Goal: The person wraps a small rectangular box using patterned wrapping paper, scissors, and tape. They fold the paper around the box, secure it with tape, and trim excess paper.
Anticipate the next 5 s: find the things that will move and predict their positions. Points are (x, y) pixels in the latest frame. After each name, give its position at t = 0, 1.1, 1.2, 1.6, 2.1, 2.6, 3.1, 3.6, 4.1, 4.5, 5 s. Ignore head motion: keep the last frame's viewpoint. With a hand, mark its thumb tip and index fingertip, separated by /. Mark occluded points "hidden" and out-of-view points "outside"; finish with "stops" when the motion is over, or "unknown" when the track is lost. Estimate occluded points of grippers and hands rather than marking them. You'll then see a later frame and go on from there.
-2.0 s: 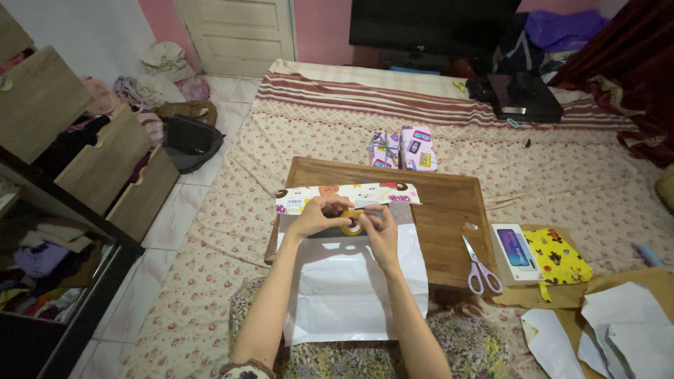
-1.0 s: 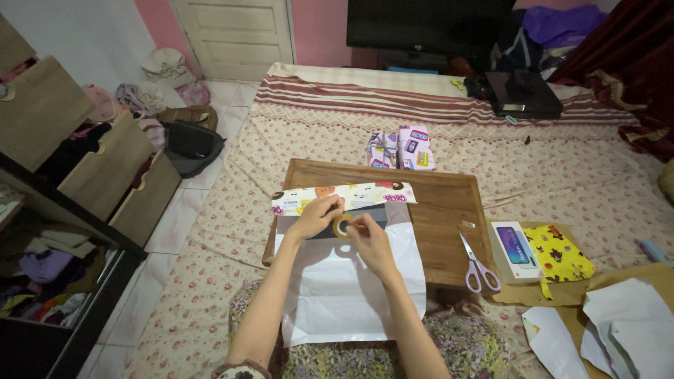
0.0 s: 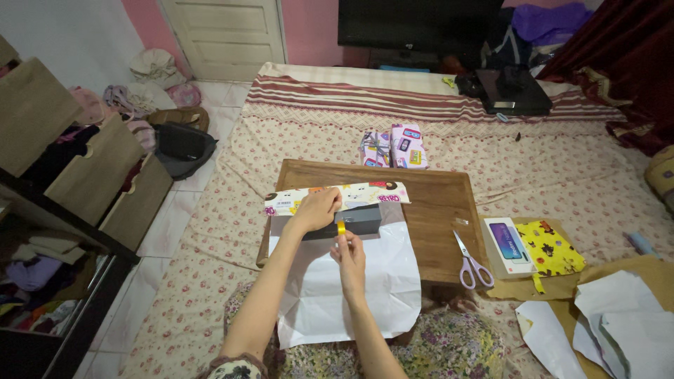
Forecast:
yellow tape roll: (341, 227) (338, 227) (337, 227) (339, 224) (340, 227) (355, 206) (347, 210) (344, 222) (342, 232) stops
left hand: (336, 203)/(335, 201) (328, 231)/(333, 203) (329, 229)/(333, 202) (330, 225)/(331, 198) (330, 226)/(331, 198) (332, 211)/(336, 203) (341, 196)/(340, 207) (339, 200)/(334, 205) (339, 205)/(333, 204) (337, 207)/(335, 190) (336, 221)/(344, 210)
right hand: (344, 237)/(340, 235) (340, 236)/(337, 235) (338, 237)/(336, 234) (340, 234)/(338, 231) (341, 236)/(340, 231) (363, 215)/(355, 210) (355, 218)/(350, 216) (346, 233)/(346, 229) (345, 242)/(338, 242) stops

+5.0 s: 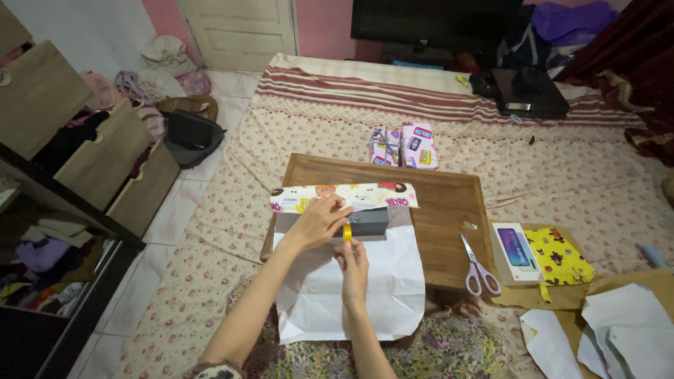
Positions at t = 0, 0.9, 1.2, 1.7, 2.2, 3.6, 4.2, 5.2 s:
lilac-handled scissors: (476, 266) (476, 266) (476, 266) (476, 266) (476, 266) (469, 278) (469, 274) (371, 223)
left hand: (342, 221)/(351, 210) (349, 235)/(341, 227) (349, 234)/(344, 227) (346, 233)/(343, 228) (346, 231)/(344, 228) (346, 243)/(347, 229) stops
right hand: (349, 243)/(342, 241) (351, 247)/(351, 235) (364, 196)/(362, 188) (359, 211)/(351, 201) (354, 225)/(342, 206) (471, 281)/(488, 287) (478, 289)/(486, 286) (391, 237)/(389, 218)

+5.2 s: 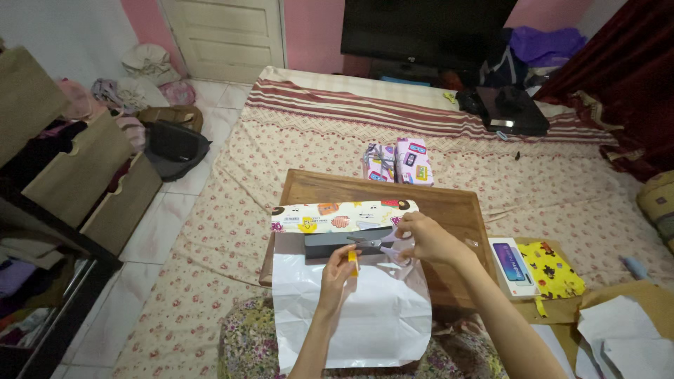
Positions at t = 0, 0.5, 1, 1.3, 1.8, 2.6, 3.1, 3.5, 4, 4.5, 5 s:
yellow tape roll: (354, 261) (354, 262) (353, 262) (354, 261) (376, 294) hidden hidden hidden (450, 258) stops
lilac-handled scissors: (383, 245) (381, 244) (383, 243) (385, 242) (477, 274) (480, 271) (483, 275) (486, 277) (481, 273) (481, 269) (483, 267)
left hand: (352, 264)/(354, 249) (354, 262)/(355, 250) (354, 262)/(355, 250) (355, 263)/(355, 251) (384, 307)/(384, 286) (450, 267)/(449, 259) (437, 274)/(445, 247) (438, 271)/(460, 244) (355, 231)/(356, 208) (348, 254)/(359, 237) (351, 262)/(360, 246)
right hand: (403, 258)/(400, 239) (401, 258)/(401, 238) (399, 256)/(401, 237) (399, 248)/(400, 238) (479, 285)/(489, 278) (479, 281)/(488, 277) (480, 282)/(488, 279) (481, 283)/(489, 281) (480, 281)/(487, 278) (481, 277)/(488, 275) (376, 369)/(352, 351)

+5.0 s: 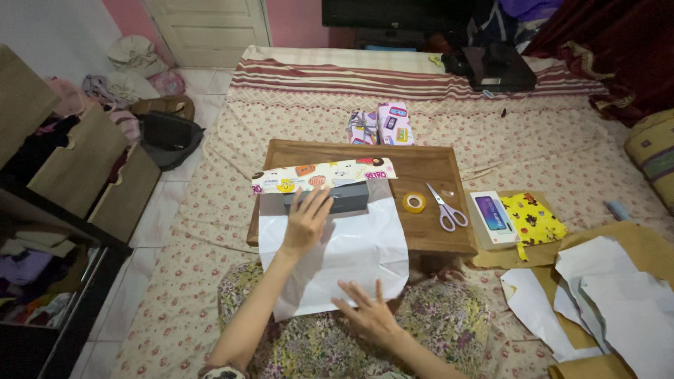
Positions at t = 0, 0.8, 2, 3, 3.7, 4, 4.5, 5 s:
dark gray rectangular box: (335, 200) (322, 199) (315, 221) hidden hidden hidden hidden hidden
left hand: (323, 214)/(329, 198) (332, 228)/(333, 219) (329, 234)/(327, 230) (332, 245)/(332, 239) (314, 209)/(317, 193) (312, 209)/(315, 194) (284, 214)/(292, 200) (245, 183)/(250, 173)
right hand: (356, 311)/(331, 295) (334, 209)/(319, 152) (333, 207)/(324, 198) (335, 216)/(324, 196) (349, 208)/(344, 193) (394, 202)/(390, 195) (340, 204)/(332, 194) (335, 204)/(332, 193)

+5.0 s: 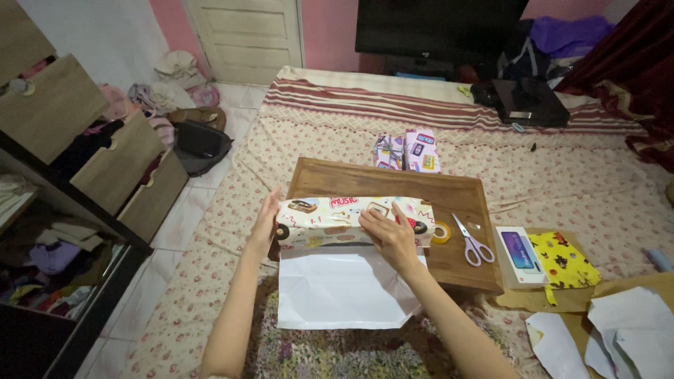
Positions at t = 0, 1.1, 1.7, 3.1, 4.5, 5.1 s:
patterned wrapping paper sheet: (351, 253) (352, 252) (350, 246) (348, 236) (349, 236) (350, 230)
left hand: (275, 200)/(280, 191) (344, 263)/(347, 246) (345, 278)/(349, 261) (346, 247)/(352, 224) (349, 254)/(353, 233) (338, 247)/(342, 234)
right hand: (363, 230)/(361, 218) (362, 231)/(356, 214) (362, 244)/(363, 242) (366, 263)/(368, 256) (394, 261)/(386, 254) (385, 241)/(386, 240)

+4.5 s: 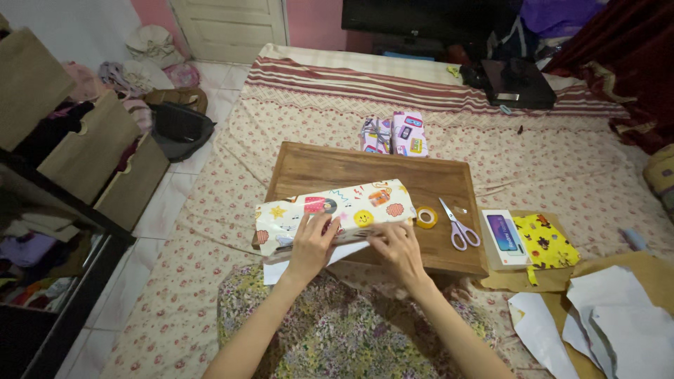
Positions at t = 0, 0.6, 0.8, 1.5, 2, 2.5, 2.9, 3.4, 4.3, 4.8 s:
left hand: (335, 240)/(338, 218) (324, 233)/(327, 220) (326, 233)/(328, 216) (325, 233)/(329, 217) (323, 235)/(329, 222) (319, 235)/(333, 227) (281, 250)/(294, 236) (287, 245)/(292, 237) (307, 207)/(324, 169) (305, 199)/(315, 165)
right hand: (380, 246)/(372, 239) (371, 226)/(372, 225) (378, 227)/(379, 222) (366, 230)/(366, 218) (363, 224)/(362, 217) (345, 237)/(337, 215) (351, 235)/(337, 215) (350, 239)/(345, 233) (358, 283)/(353, 279) (373, 297)/(367, 293)

